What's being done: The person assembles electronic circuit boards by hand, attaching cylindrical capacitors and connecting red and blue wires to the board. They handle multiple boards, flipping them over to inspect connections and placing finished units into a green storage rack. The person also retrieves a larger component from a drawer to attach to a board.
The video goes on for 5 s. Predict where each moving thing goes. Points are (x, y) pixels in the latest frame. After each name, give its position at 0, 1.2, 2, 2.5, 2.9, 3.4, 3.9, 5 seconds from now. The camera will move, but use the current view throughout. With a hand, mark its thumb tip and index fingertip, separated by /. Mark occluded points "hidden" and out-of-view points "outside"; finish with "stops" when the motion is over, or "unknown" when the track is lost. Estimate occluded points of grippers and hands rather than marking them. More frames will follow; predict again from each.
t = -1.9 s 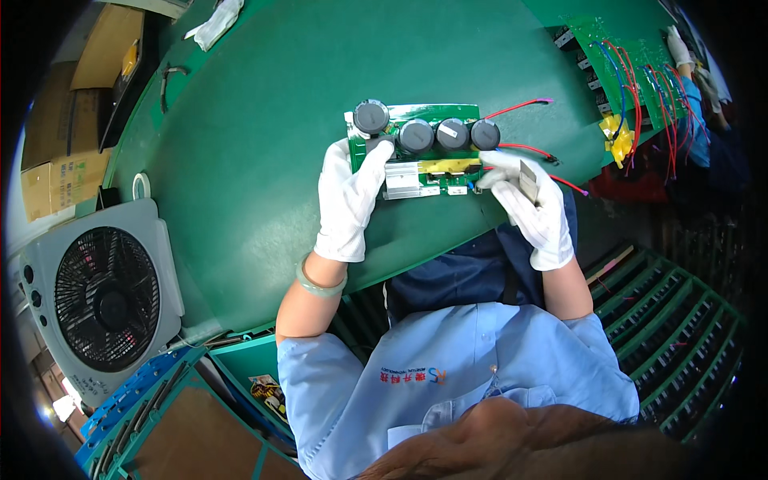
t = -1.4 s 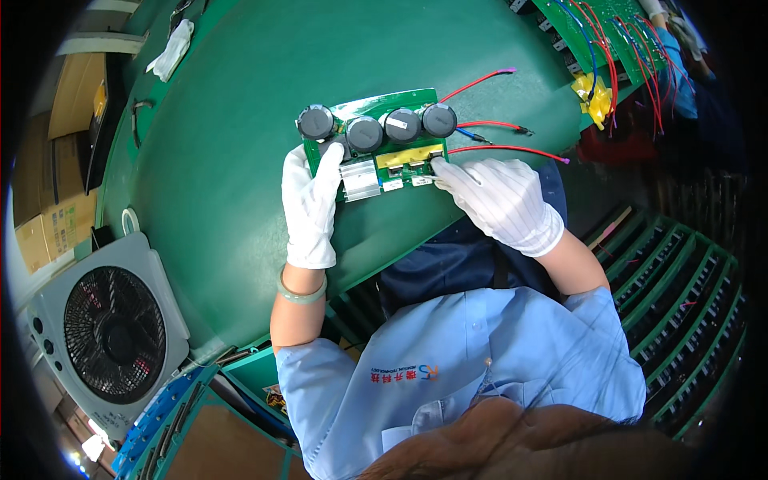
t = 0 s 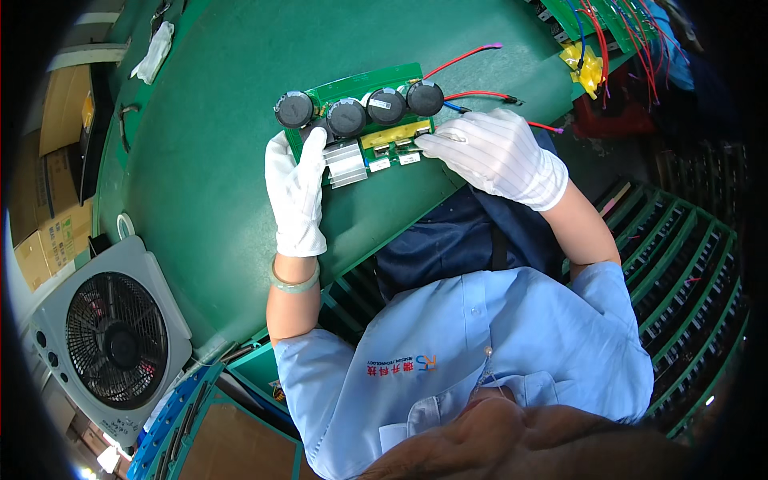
green circuit board with black capacitors and wires: (359, 122) (360, 123) (359, 123) (360, 122) (359, 123) (360, 126) (364, 126) (390, 81)
small flat metal tool: (448, 137) (459, 143) (467, 133) (470, 135) (468, 139) (473, 138) hidden hidden
left hand: (316, 134)/(300, 123) (319, 133)/(303, 124) (325, 131)/(306, 126) (325, 132)/(305, 126) (327, 132)/(303, 125) (331, 139)/(303, 126) (332, 144)/(303, 130) (363, 87)/(336, 92)
right hand: (451, 158)/(430, 138) (462, 160)/(433, 138) (471, 152)/(444, 133) (479, 153)/(448, 134) (478, 157)/(450, 134) (482, 160)/(452, 136) (477, 173)/(453, 144) (448, 124)/(429, 111)

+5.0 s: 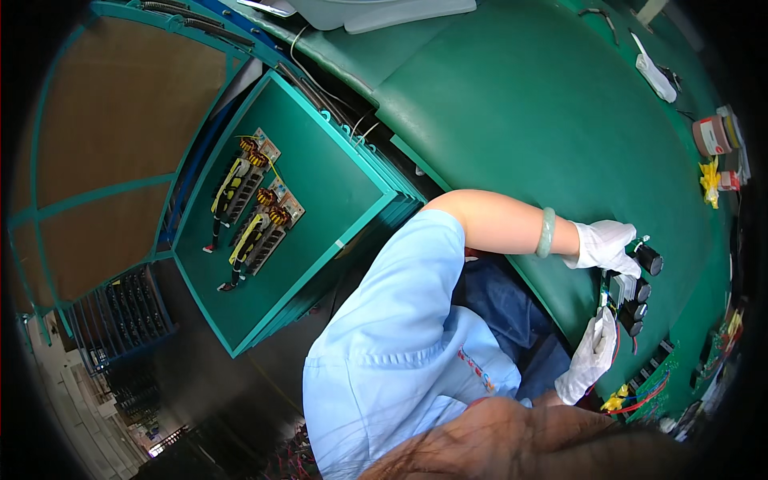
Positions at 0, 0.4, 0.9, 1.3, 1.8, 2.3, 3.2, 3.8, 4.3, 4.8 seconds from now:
green circuit board with black capacitors and wires: (629, 292) (628, 289) (611, 267) (610, 252) (615, 265) (633, 234) (633, 301) stops
small flat metal tool: hidden hidden (616, 344) (613, 324) (611, 336) (615, 354) (607, 343) stops
left hand: (634, 280)/(621, 245) (642, 283)/(635, 261) (611, 227)/(599, 210) (627, 191)/(608, 187) (640, 206)/(630, 209) (651, 212)/(659, 174) (596, 305)/(637, 285) (598, 309)/(639, 300) stops
right hand: (594, 324)/(606, 313) (590, 325)/(601, 319) (623, 332)/(622, 319) (619, 317)/(611, 311) (621, 329)/(609, 319) (621, 347)/(624, 328) (617, 333)/(617, 317) stops

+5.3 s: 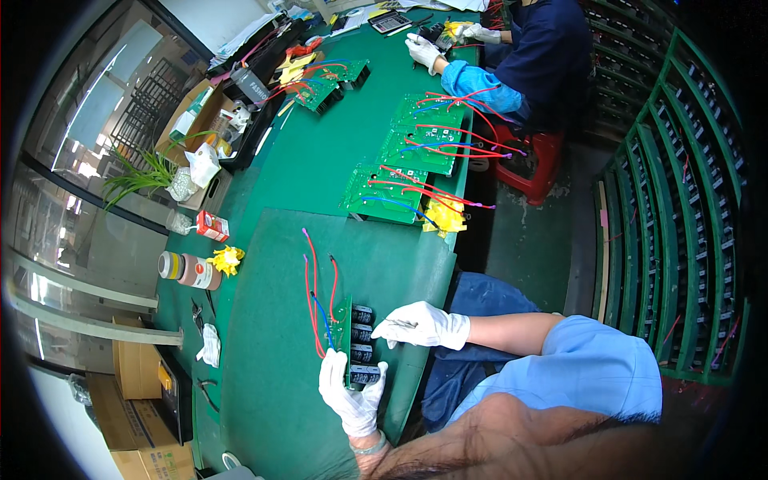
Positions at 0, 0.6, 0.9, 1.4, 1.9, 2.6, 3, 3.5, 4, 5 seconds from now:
green circuit board with black capacitors and wires: (352, 342) (351, 341) (353, 343) (336, 342) stops
small flat metal tool: (403, 323) (403, 324) (404, 325) (407, 315) (382, 269) (371, 248) (369, 263) (379, 249) (386, 248) (387, 252)
left hand: (382, 365)/(341, 358) (380, 366)/(340, 357) (380, 368)/(348, 359) (384, 385)/(343, 368) outside outside outside outside outside outside
right hand: (386, 336)/(376, 334) (387, 337)/(375, 334) (388, 336)/(377, 334) (387, 326)/(378, 328) (376, 291)/(371, 286) (369, 270)/(362, 256) (363, 285)/(360, 275) (372, 270)/(371, 264) (380, 268)/(379, 262) (379, 272)/(379, 266)

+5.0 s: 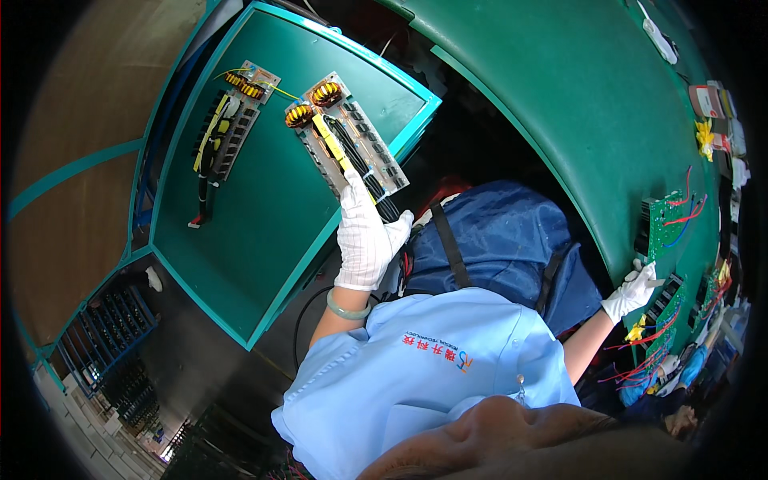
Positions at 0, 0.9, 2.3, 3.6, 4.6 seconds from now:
small flat metal tool: (655, 283) (654, 283) (643, 273) hidden (634, 245)
left hand: (405, 216)/(345, 171) (405, 214)/(345, 169) (379, 203)/(338, 165) (356, 193)/(342, 155) (470, 121)/(466, 106)
right hand: (651, 266)/(648, 260) (650, 266)/(647, 260) (644, 255)/(641, 246) (636, 250)/(633, 244) (638, 235)/(628, 233)

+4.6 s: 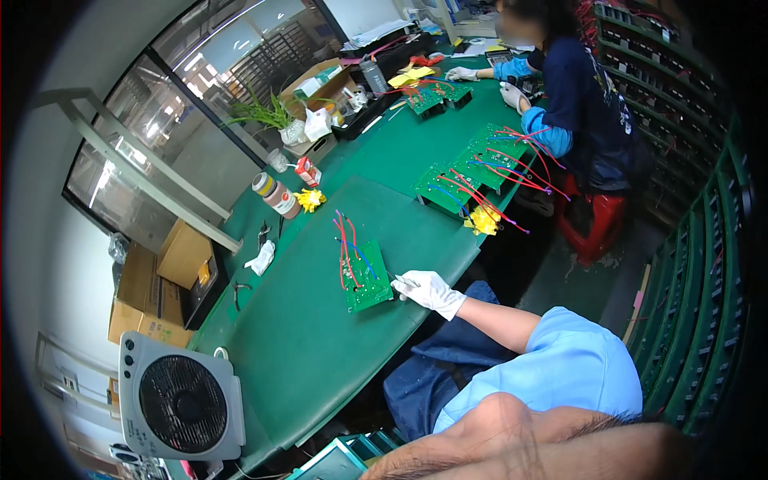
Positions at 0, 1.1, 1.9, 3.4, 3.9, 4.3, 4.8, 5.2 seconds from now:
small flat metal tool: (407, 281) (419, 251) hidden (405, 296) (404, 303) (404, 299) (430, 277) (432, 275)
long board with yellow coils and black cables: hidden outside outside hidden hidden hidden (308, 477) (308, 477)
left hand: (341, 431)/(335, 428) outside outside (358, 289)/(341, 276) (360, 290)/(347, 280) (352, 291)/(335, 279) (346, 299)/(342, 290) (347, 293)/(347, 283)
right hand: (394, 285)/(401, 290) (405, 261)/(404, 261) (403, 273)/(403, 272) (398, 302)/(392, 293) (399, 306)/(394, 295) (399, 303)/(394, 292) (413, 282)/(410, 278) (415, 283)/(413, 280)

